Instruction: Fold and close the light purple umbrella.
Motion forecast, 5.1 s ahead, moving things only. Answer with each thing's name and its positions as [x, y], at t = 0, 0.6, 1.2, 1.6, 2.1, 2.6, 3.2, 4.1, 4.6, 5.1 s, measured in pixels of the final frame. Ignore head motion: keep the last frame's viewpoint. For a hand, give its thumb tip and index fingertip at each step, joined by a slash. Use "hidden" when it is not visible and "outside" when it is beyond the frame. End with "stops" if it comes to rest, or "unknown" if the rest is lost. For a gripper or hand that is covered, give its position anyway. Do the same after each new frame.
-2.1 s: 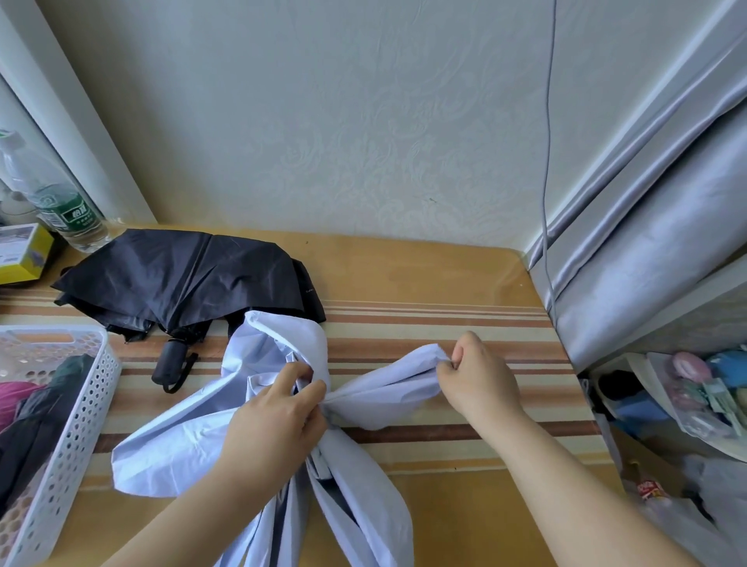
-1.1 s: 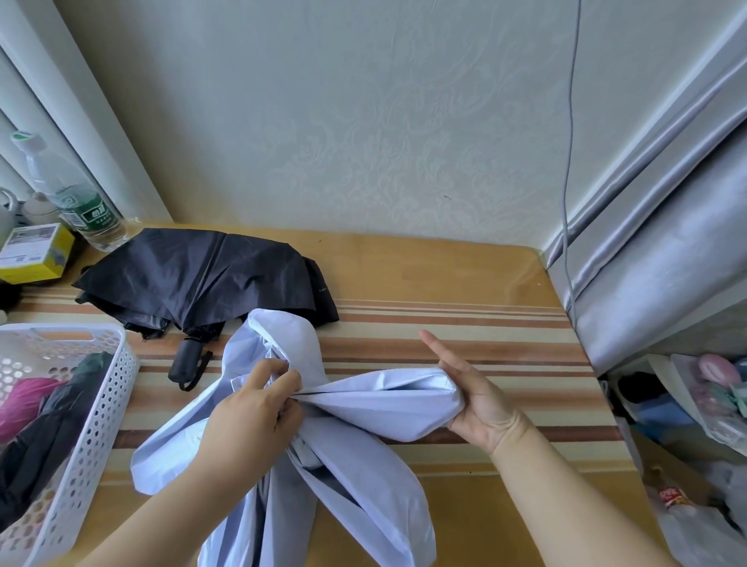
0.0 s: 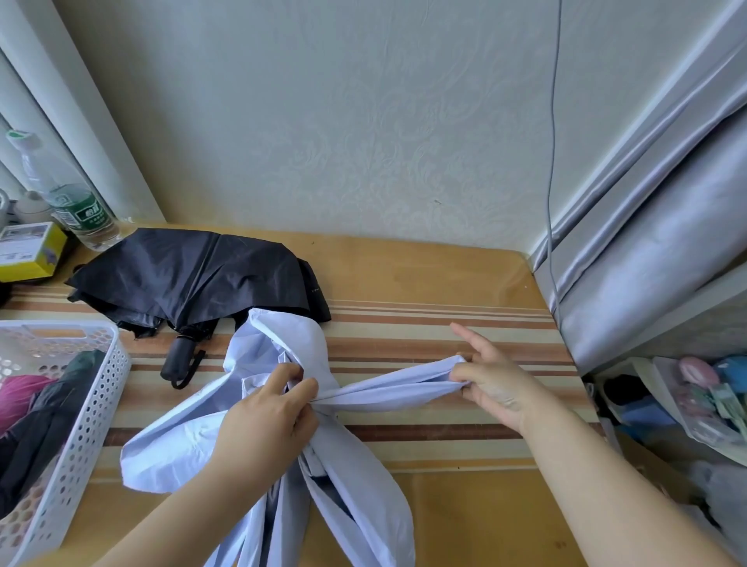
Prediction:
light purple folding umbrella: [313, 423] [313, 424] [312, 429] [313, 435] [316, 428] [304, 433] [314, 436] [309, 424] [316, 425] [327, 428]
left hand: [298, 407]/[301, 405] [297, 407]/[300, 405] [302, 407]/[307, 404] [311, 419]/[318, 407] [305, 426]/[333, 415] [292, 426]/[325, 422] [299, 429]/[326, 417] [300, 419]/[320, 403] [297, 430]/[324, 419] [315, 427]/[327, 426]
right hand: [446, 378]/[441, 326] [453, 382]/[439, 381] [456, 388]/[442, 384] [330, 424]/[340, 413] [333, 429]/[338, 445] [335, 421]/[326, 417] [334, 424]/[330, 428] [320, 414]/[338, 386] [341, 405]/[329, 401] [373, 428]/[366, 410]

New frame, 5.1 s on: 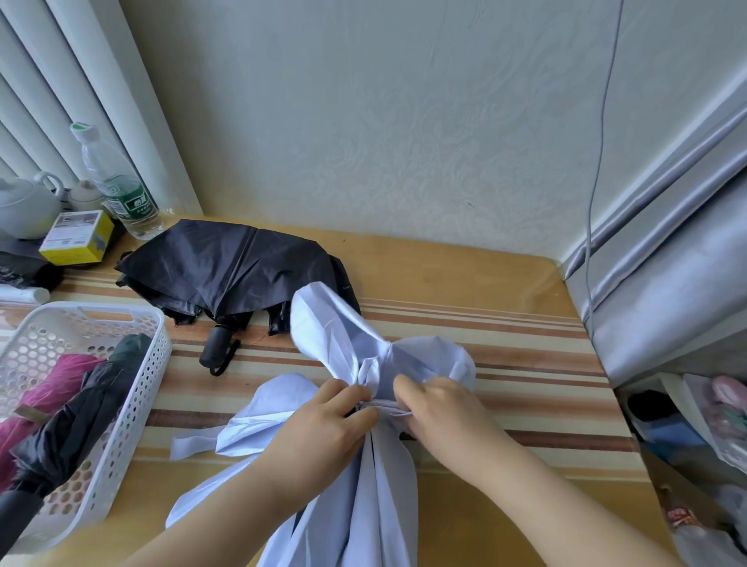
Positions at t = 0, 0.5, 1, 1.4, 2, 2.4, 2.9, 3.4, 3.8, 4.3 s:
light purple folding umbrella: [365, 423] [368, 424] [370, 427] [375, 419] [371, 417] [370, 416] [379, 413] [383, 417] stops
left hand: [353, 421]/[366, 421] [350, 441]/[363, 436] [358, 420]/[368, 423] [354, 429]/[373, 424] [342, 425]/[361, 416] [348, 406]/[366, 407] [356, 405]/[367, 403] [365, 414]/[373, 418] [364, 419]/[376, 419] [369, 412]/[377, 417]
right hand: [408, 427]/[406, 408] [398, 375]/[411, 386] [394, 403]/[365, 399] [433, 371]/[434, 367] [473, 365]/[463, 374] [473, 382]/[454, 370] [513, 333]/[479, 340] [480, 352]/[483, 331] [474, 393]/[466, 361] [529, 374]/[505, 370]

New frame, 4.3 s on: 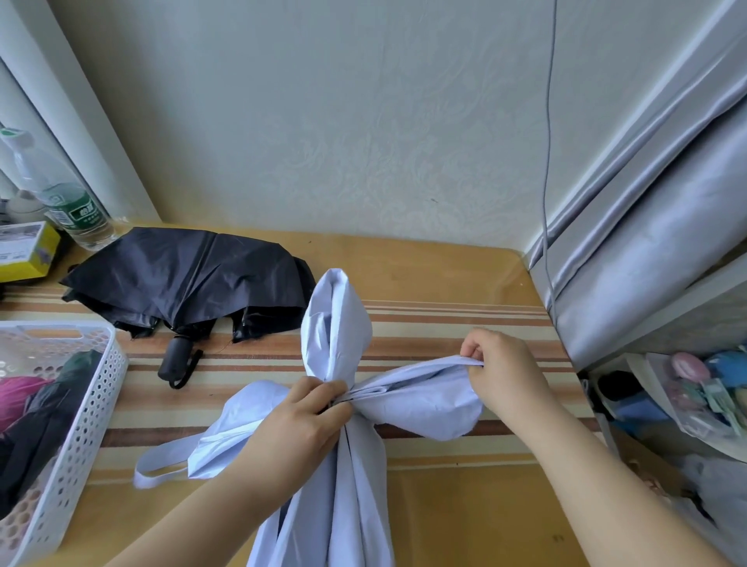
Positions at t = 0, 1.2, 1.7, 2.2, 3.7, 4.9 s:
light purple folding umbrella: [350, 421] [343, 410] [332, 403] [330, 409] [347, 421] [341, 443]
left hand: [330, 414]/[340, 418] [324, 402]/[330, 408] [309, 398]/[325, 396] [314, 404]/[328, 403] [333, 417]/[343, 419] [338, 445]/[360, 436]
right hand: [489, 364]/[466, 362] [429, 402]/[400, 406] [439, 392]/[432, 400] [457, 362]/[443, 374] [415, 414]/[417, 406] [395, 345]/[373, 325]

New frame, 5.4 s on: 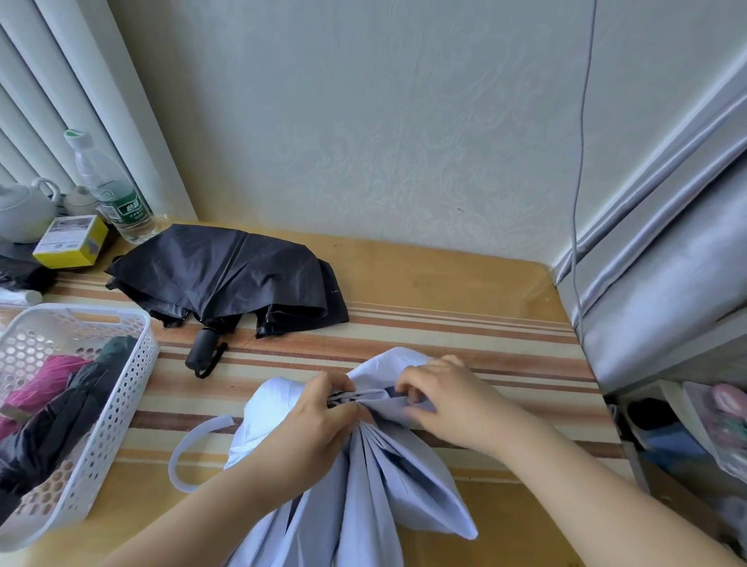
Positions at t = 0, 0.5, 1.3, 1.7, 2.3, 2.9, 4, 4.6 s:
light purple folding umbrella: [356, 444] [355, 443] [351, 443] [338, 452] [334, 446] [340, 434] [332, 424] [343, 436]
left hand: [344, 417]/[373, 414] [338, 417]/[368, 413] [341, 411]/[360, 434] [345, 404]/[352, 392] [337, 394]/[313, 393] [339, 400]/[346, 390] [329, 394]/[327, 396] [349, 408]/[356, 400]
right hand: [397, 397]/[394, 389] [435, 388]/[446, 398] [438, 385]/[440, 361] [351, 405]/[343, 390] [348, 404]/[337, 400] [384, 399]/[382, 396] [397, 377]/[398, 376] [415, 450]/[411, 414]

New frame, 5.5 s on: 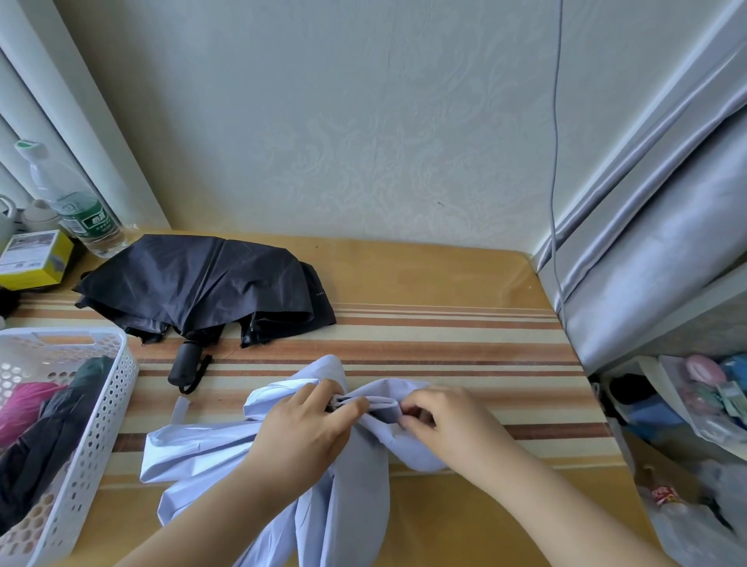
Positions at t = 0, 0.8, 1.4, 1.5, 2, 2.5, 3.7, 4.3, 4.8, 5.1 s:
light purple folding umbrella: [336, 444] [330, 438] [341, 442] [345, 441] [340, 442] [323, 438] [318, 434] [319, 430] stops
left hand: [336, 413]/[355, 402] [322, 411]/[339, 399] [336, 419]/[357, 412] [339, 419]/[357, 416] [334, 417]/[345, 420] [314, 411]/[325, 403] [312, 402]/[323, 397] [313, 400]/[322, 398] [315, 401]/[328, 397] [316, 407]/[334, 401]
right hand: [401, 409]/[402, 414] [431, 404]/[441, 412] [481, 358]/[454, 375] [480, 372]/[468, 387] [488, 402]/[479, 402] [453, 387]/[426, 368] [458, 392]/[450, 382] [476, 367]/[474, 357] [444, 399]/[454, 411] [464, 379]/[468, 372]

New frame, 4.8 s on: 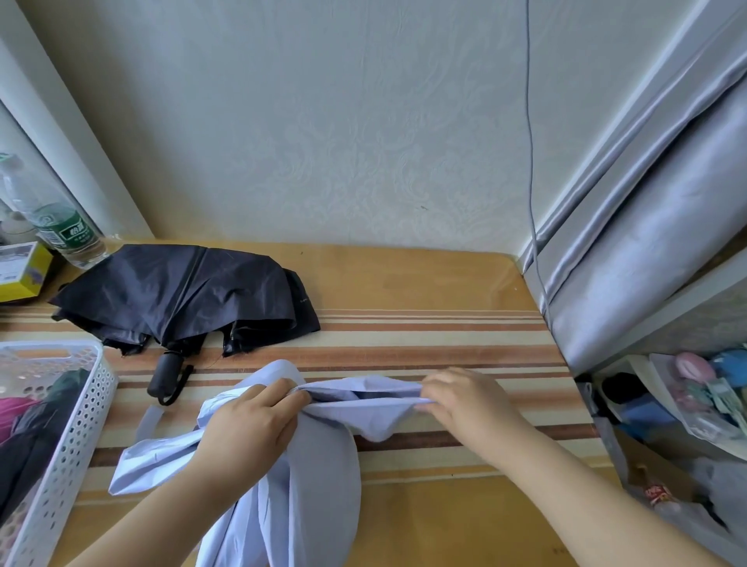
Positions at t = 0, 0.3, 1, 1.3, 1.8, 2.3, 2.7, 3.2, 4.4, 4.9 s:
light purple folding umbrella: [294, 438] [296, 438] [295, 441] [293, 445] [300, 462] [292, 474] [299, 474] [296, 473] [267, 481] [241, 439]
left hand: [290, 410]/[304, 406] [291, 417]/[310, 410] [292, 407]/[302, 399] [291, 407]/[299, 398] [305, 418]/[301, 422] [332, 440]/[310, 403] [331, 442]/[324, 408] [326, 474]/[341, 465] [304, 476]/[321, 467] [261, 471]/[257, 426]
right hand: [422, 405]/[433, 416] [442, 384]/[445, 377] [441, 397]/[437, 379] [432, 400]/[443, 399] [458, 410]/[457, 409] [332, 421]/[333, 419] [332, 437]/[330, 438] [342, 399]/[355, 404] [302, 469]/[260, 463] [276, 458]/[274, 440]

